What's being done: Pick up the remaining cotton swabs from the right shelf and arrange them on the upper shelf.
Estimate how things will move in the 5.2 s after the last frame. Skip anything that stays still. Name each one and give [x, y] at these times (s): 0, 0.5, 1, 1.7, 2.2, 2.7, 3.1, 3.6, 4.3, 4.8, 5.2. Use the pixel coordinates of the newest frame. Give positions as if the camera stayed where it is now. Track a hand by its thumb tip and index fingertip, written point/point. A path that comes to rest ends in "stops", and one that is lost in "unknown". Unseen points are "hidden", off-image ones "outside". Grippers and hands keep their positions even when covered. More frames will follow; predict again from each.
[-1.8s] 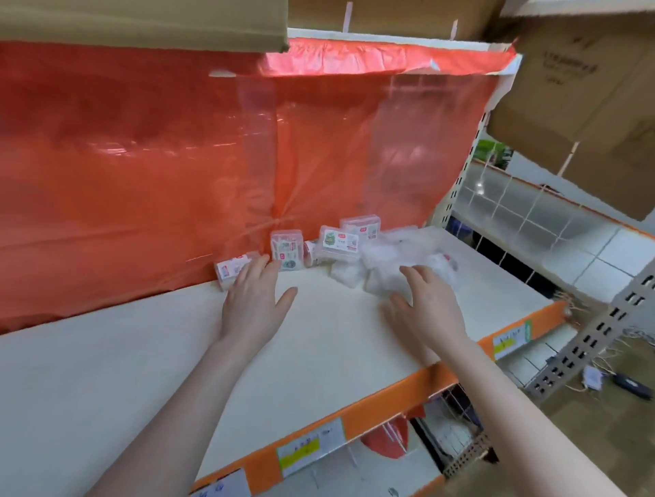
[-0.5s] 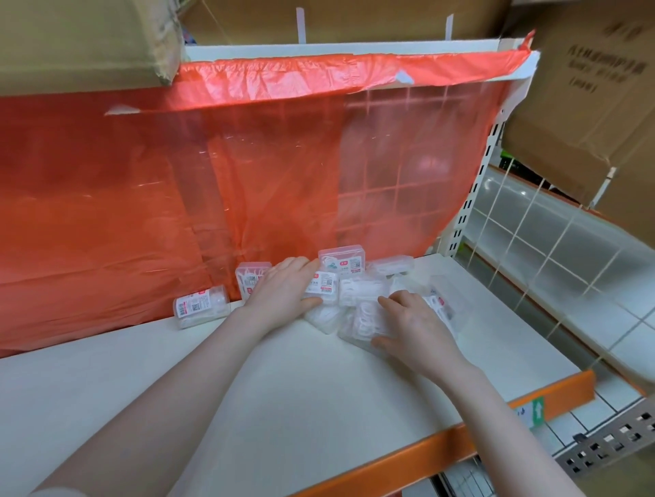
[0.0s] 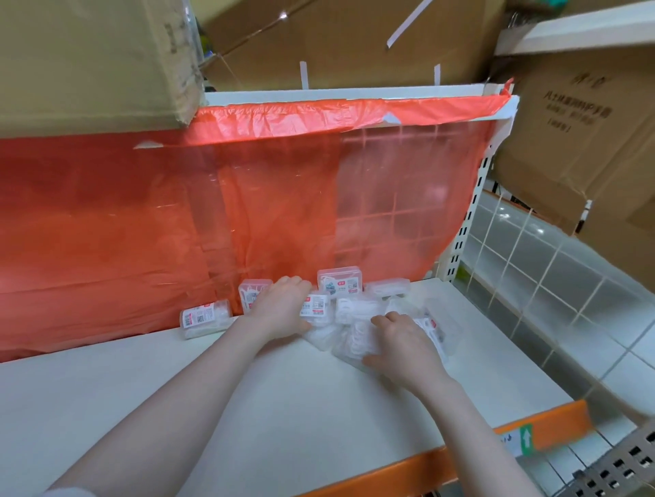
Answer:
clear labelled cotton swab box: [313, 307] [222, 389] outside hidden hidden hidden hidden outside outside outside outside
clear labelled cotton swab box: [361, 339] [324, 364] outside outside outside outside outside outside outside outside outside
left hand: [314, 322]/[311, 289] [229, 406]/[222, 353] outside unknown
right hand: [365, 351]/[374, 331] [325, 373]/[327, 332] outside/[105, 455] outside outside outside unknown

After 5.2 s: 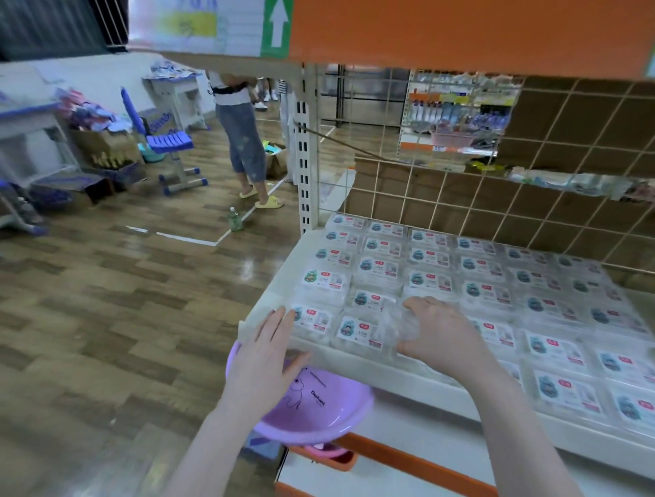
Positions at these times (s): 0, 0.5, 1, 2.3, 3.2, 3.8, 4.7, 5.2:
clear labelled cotton swab box: [397, 324] [383, 314] [398, 293] [415, 328] [398, 328] [389, 312] [368, 295] [368, 295]
left hand: [308, 353]/[292, 308] [303, 356]/[290, 305] [305, 344]/[293, 302] [318, 351]/[311, 307] [318, 355]/[311, 310] [327, 346]/[315, 309] [323, 351]/[313, 322] [332, 359]/[323, 325]
right hand: [395, 338]/[400, 302] [374, 328]/[372, 285] [387, 302]/[394, 260] [442, 352]/[381, 295] [380, 347]/[407, 304] [391, 324]/[383, 289] [367, 302]/[372, 279] [447, 323]/[461, 302]

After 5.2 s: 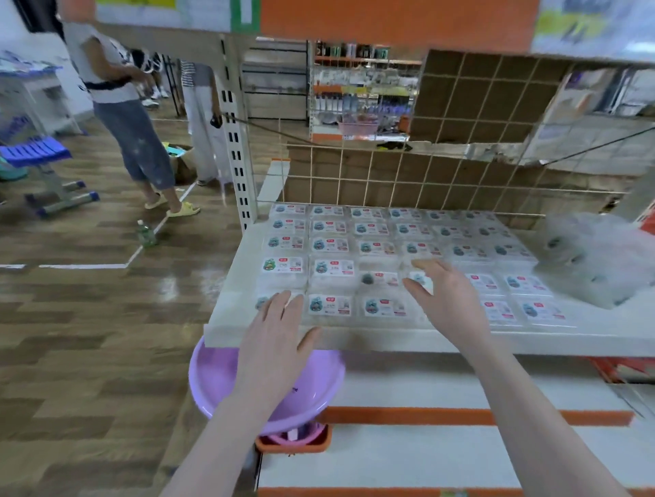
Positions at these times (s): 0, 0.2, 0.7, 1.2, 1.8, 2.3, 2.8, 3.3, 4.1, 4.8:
left hand: [312, 333]/[296, 305] [361, 334]/[343, 302] outside/[645, 353] outside outside outside outside outside outside outside
right hand: [405, 277]/[412, 258] [479, 317]/[487, 296] outside outside outside outside outside outside outside outside

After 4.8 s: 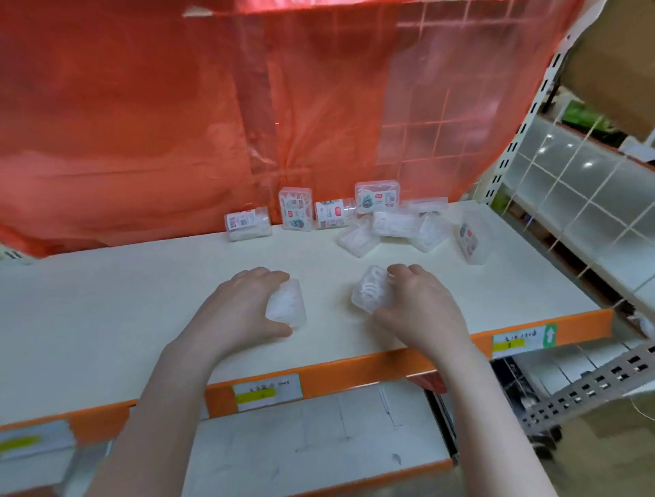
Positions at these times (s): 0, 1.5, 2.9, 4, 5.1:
clear plastic cotton swab box: [286, 303] outside outside outside outside
clear plastic cotton swab box: [372, 290] outside outside outside outside
left hand: [296, 324]/[294, 267] outside outside outside outside
right hand: [382, 301]/[391, 281] outside outside outside outside

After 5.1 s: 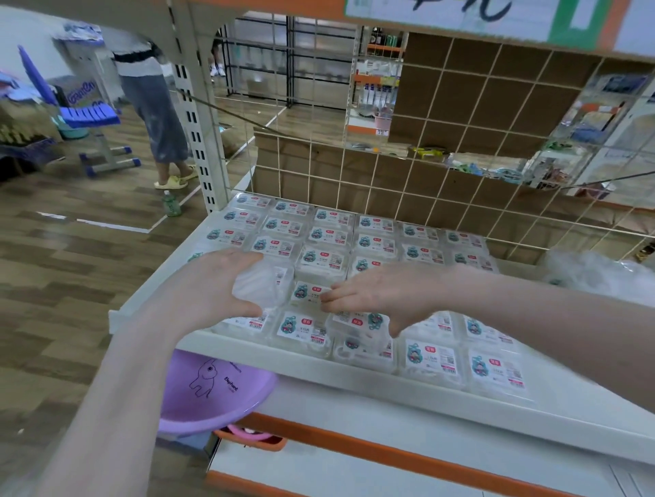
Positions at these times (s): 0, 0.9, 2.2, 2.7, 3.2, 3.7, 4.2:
clear plastic cotton swab box: [260, 284] [236, 286] [232, 278] [250, 281] [366, 318] [403, 338] [415, 324]
clear plastic cotton swab box: [360, 321] [336, 325] [311, 287] stops
left hand: [265, 307]/[265, 245] [245, 309]/[244, 250] [239, 299]/[245, 241] [255, 302]/[266, 243] [371, 342]/[372, 275] [408, 362]/[401, 300] [419, 334]/[414, 314]
right hand: [386, 329]/[321, 298] [310, 338]/[352, 299] [316, 313]/[321, 287] [362, 309]/[376, 284] [472, 360]/[476, 330] [483, 355]/[483, 340] [478, 362]/[482, 339]

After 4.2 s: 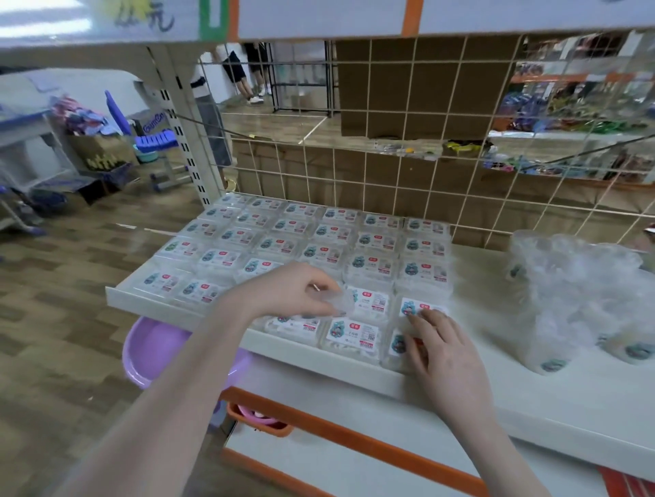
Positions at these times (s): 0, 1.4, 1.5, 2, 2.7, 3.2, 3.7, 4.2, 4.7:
clear plastic cotton swab box: [330, 299] [314, 288] [314, 288] [315, 284] [297, 279] hidden hidden hidden hidden
left hand: [335, 309]/[340, 293] [312, 297]/[327, 266] [312, 296]/[326, 265] [312, 294]/[327, 262] [340, 315]/[352, 277] outside outside outside outside
right hand: [412, 344]/[416, 320] [415, 336]/[417, 321] [414, 337]/[416, 322] [409, 345]/[417, 329] [493, 418]/[528, 406] outside unknown

